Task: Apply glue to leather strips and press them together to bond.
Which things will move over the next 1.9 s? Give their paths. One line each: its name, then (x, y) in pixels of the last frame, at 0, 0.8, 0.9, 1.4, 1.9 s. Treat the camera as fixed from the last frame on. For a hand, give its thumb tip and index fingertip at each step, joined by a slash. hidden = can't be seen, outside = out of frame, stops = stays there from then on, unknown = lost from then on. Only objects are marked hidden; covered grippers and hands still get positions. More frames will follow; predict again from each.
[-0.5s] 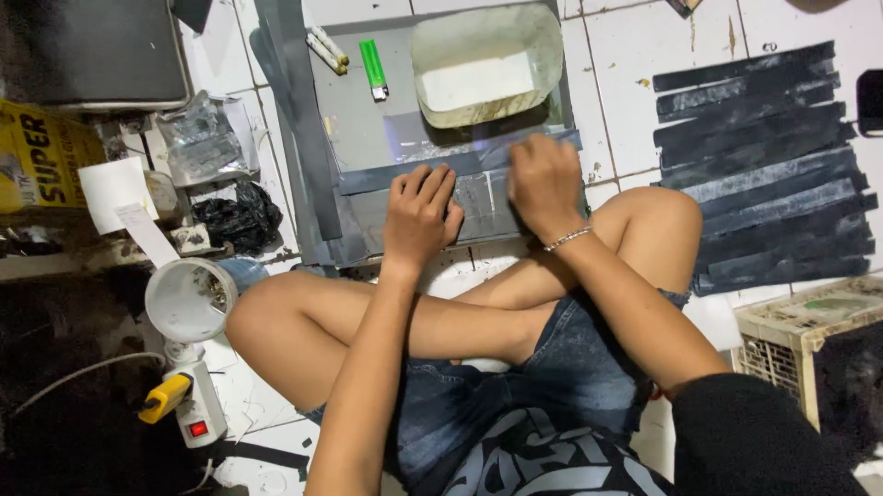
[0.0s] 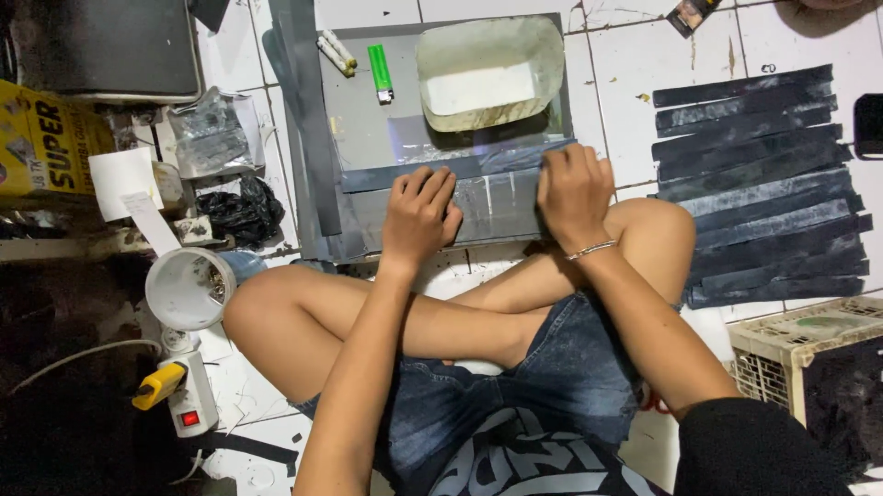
dark glue-smeared leather strip: (459, 167) (459, 167) (459, 167) (462, 169) (494, 166)
left hand: (449, 199)/(456, 175) (461, 198)/(468, 172) (462, 198)/(470, 173) (470, 197)/(481, 175) (464, 196)/(469, 170)
right hand: (550, 167)/(547, 157) (618, 139)/(618, 133) (615, 139)/(613, 133) (598, 138)/(597, 130) (628, 130)/(626, 125)

